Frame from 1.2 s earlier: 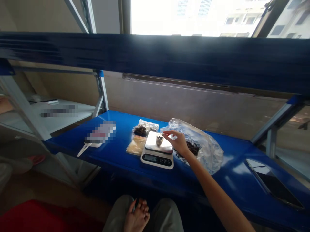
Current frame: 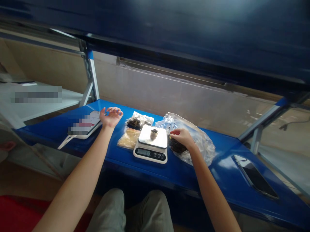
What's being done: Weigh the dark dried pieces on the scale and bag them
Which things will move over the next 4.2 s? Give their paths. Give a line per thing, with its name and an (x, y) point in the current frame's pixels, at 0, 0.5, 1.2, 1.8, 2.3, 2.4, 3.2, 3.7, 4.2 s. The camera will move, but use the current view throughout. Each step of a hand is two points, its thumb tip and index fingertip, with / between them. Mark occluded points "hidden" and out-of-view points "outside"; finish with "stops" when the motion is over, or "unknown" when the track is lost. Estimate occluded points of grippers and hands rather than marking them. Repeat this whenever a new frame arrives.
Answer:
dark dried piece: hidden hidden hidden hidden hidden hidden (167, 126) (164, 123) (155, 127)
left hand: (105, 107)/(107, 113) (117, 111)/(116, 111) (116, 115)/(115, 115) (116, 115)/(114, 114) (112, 117)/(112, 115) (112, 116)/(112, 114) (118, 113)/(118, 112) (119, 116)/(119, 115) (120, 116)/(120, 115)
right hand: (171, 135)/(171, 135) (172, 142)/(172, 140) (171, 140)/(169, 136) (168, 137)/(168, 136) (169, 139)/(168, 137) (169, 139)/(168, 137) (166, 126)/(168, 125) (166, 124)/(165, 123) (157, 128)/(154, 127)

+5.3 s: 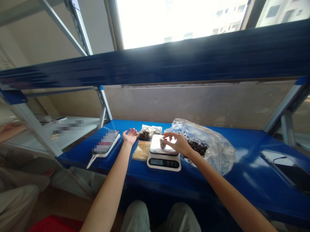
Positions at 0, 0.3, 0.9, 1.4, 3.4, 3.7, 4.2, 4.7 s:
left hand: (128, 130)/(130, 129) (125, 131)/(128, 130) (130, 202)/(133, 212) unknown
right hand: (164, 140)/(161, 136) (170, 134)/(168, 133) (173, 138)/(170, 136) (175, 140)/(172, 136) (195, 123)/(190, 122) (188, 125)/(187, 119) (176, 139)/(172, 132) (164, 134)/(163, 128)

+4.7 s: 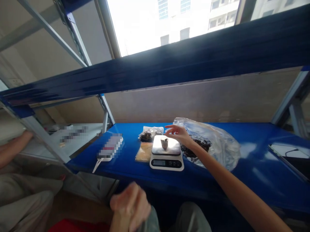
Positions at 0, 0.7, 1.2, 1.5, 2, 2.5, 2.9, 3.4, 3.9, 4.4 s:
dark dried piece: hidden hidden hidden hidden (181, 136) (164, 138) (164, 137) hidden hidden hidden
left hand: (125, 168)/(132, 175) (124, 133)/(127, 134) (131, 135)/(131, 134) stops
right hand: (165, 135)/(164, 129) (178, 131)/(177, 131) (183, 142)/(181, 140) (182, 141)/(182, 141) (180, 137)/(182, 137) (165, 137)/(164, 138) (165, 138)/(163, 136) (164, 141)/(162, 139) (177, 129)/(175, 127) (182, 144)/(181, 142)

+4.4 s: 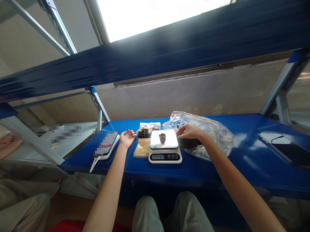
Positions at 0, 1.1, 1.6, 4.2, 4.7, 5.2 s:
left hand: (128, 131)/(128, 131) (129, 131)/(128, 131) (129, 131)/(128, 131) (168, 124)/(171, 126) (141, 123)/(142, 122) (130, 129)/(132, 130)

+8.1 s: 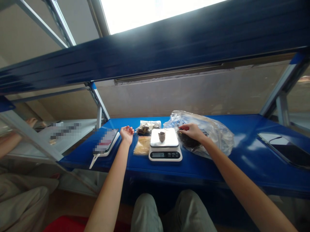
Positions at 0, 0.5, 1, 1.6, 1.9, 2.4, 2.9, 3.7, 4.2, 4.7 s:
dark dried piece: (178, 130) (171, 125) (163, 130) (162, 132) hidden hidden hidden hidden hidden hidden
right hand: (180, 131)/(178, 129) (173, 126)/(171, 124) (165, 132)/(160, 128) (164, 135)/(160, 129) (161, 138)/(160, 135) (161, 137)/(162, 137) (165, 133)/(163, 132) (180, 131)/(179, 129) (180, 133)/(180, 130) (183, 133)/(182, 134)

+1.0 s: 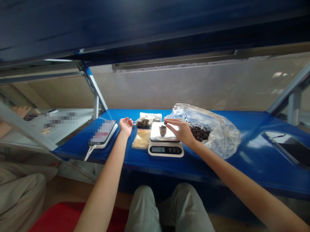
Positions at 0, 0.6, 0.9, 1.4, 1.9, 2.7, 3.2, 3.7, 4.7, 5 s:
right hand: (166, 125)/(162, 121) (165, 128)/(161, 122) (162, 132)/(161, 129) (162, 131)/(163, 130) (166, 127)/(164, 125) (182, 126)/(181, 123) (181, 128)/(182, 124) (185, 128)/(184, 128) (182, 124)/(182, 125) (181, 130)/(182, 128)

